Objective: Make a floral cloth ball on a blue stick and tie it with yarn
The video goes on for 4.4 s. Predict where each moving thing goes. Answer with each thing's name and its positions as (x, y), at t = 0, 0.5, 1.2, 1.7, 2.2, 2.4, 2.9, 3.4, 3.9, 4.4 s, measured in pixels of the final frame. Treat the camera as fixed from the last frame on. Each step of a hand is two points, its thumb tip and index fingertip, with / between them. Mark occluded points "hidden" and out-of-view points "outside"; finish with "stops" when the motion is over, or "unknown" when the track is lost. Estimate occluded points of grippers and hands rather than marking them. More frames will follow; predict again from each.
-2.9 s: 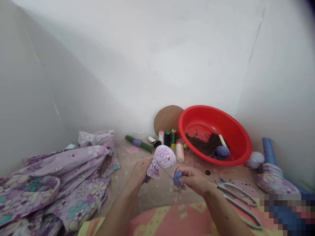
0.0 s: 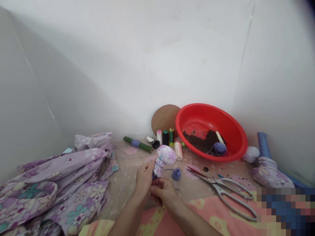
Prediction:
floral cloth ball on a blue stick: (160, 164) (162, 169) (166, 177) (165, 177) (164, 176) stops
right hand: (149, 185)/(151, 186) (167, 175)/(161, 171) (167, 174)/(164, 176) (170, 171)/(169, 175) (167, 169)/(167, 172) (166, 169)/(166, 171) (165, 169)/(162, 172) (163, 171)/(162, 177) (162, 166)/(163, 174) (163, 166)/(163, 173)

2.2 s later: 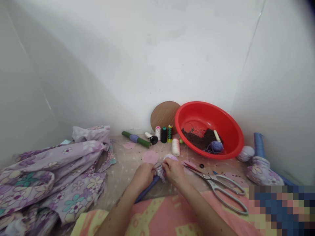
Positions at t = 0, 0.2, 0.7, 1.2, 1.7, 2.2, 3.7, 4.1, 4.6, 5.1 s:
left hand: (155, 171)/(157, 176) (155, 167)/(155, 174) (159, 164)/(158, 171) (157, 147)/(158, 148) (154, 164)/(155, 158) (159, 168)/(159, 159) (163, 165)/(162, 164) (164, 163)/(160, 168) stops
right hand: (164, 164)/(164, 167) (163, 164)/(162, 166) (162, 164)/(159, 167) (160, 166)/(159, 171) (159, 161)/(159, 169) (160, 161)/(160, 168) (166, 155)/(163, 159) (166, 155)/(163, 157) (166, 165)/(161, 163) (163, 162)/(161, 166)

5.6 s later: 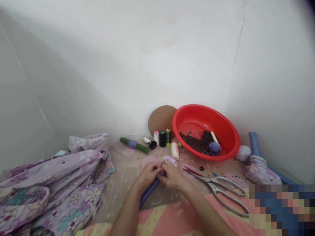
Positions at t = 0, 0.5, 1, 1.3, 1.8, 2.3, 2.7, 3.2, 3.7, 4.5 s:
floral cloth ball on a blue stick: (162, 174) (163, 172) (164, 171) (163, 170) (164, 170) (164, 170) (166, 171) (169, 172) (166, 170) (163, 171)
left hand: (163, 169)/(159, 173) (163, 168)/(159, 172) (159, 166)/(158, 169) (157, 165)/(156, 167) (160, 161)/(161, 168) (162, 159)/(157, 164) (163, 161)/(159, 167) (170, 167)/(168, 173) (161, 160)/(160, 170) (159, 159)/(159, 168)
right hand: (162, 176)/(162, 175) (167, 169)/(167, 174) (169, 163)/(170, 171) (166, 164)/(170, 172) (166, 167)/(170, 174) (168, 170)/(172, 177) (171, 167)/(175, 174) (174, 156)/(174, 162) (175, 161)/(171, 157) (167, 167)/(162, 167)

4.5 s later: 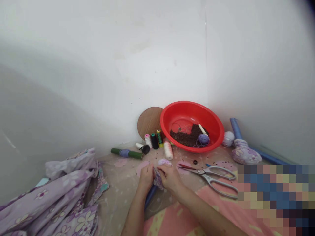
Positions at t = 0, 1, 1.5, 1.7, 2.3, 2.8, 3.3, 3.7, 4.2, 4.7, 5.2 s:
left hand: (152, 163)/(153, 174) (151, 162)/(151, 174) (153, 161)/(152, 173) (157, 163)/(154, 173) (141, 167)/(141, 165) (145, 159)/(149, 157) (156, 168)/(158, 170) (160, 173)/(161, 175) (156, 174)/(156, 176) (156, 183)/(157, 186) (159, 172)/(159, 165)
right hand: (161, 171)/(156, 172) (159, 171)/(155, 175) (158, 175)/(155, 182) (158, 175)/(154, 179) (160, 172)/(159, 179) (161, 170)/(162, 178) (163, 169)/(164, 176) (163, 170)/(164, 177) (162, 170)/(164, 176) stops

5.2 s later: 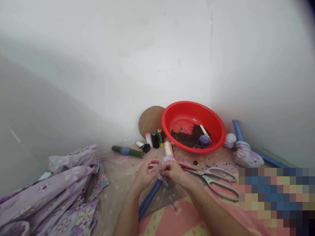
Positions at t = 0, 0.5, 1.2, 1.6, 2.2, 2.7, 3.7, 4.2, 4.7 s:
left hand: (159, 171)/(159, 164) (161, 174)/(164, 169) (160, 175)/(163, 169) (161, 175)/(164, 168) (162, 174)/(162, 170) (163, 170)/(165, 166) (162, 170)/(164, 165) (160, 167)/(161, 164) (163, 170)/(163, 167)

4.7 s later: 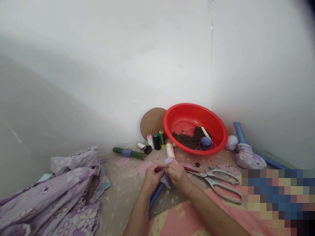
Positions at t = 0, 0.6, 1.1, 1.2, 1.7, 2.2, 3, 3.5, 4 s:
floral cloth ball on a blue stick: (166, 177) (165, 176) (165, 176) (165, 176) (165, 175) (165, 175) (165, 175) (165, 171) (166, 171)
left hand: (165, 172)/(166, 169) (163, 169)/(161, 164) (165, 172)/(166, 170) (164, 172)/(164, 172) (158, 168)/(159, 171) (150, 165)/(148, 168) (146, 166)/(143, 171) (142, 160)/(141, 160) (158, 168)/(157, 170)
right hand: (167, 170)/(165, 175) (165, 169)/(165, 172) (167, 169)/(165, 171) (167, 169)/(166, 172) (168, 169)/(165, 171) (169, 173)/(168, 177) (167, 177)/(169, 181) (164, 179)/(162, 182) unknown

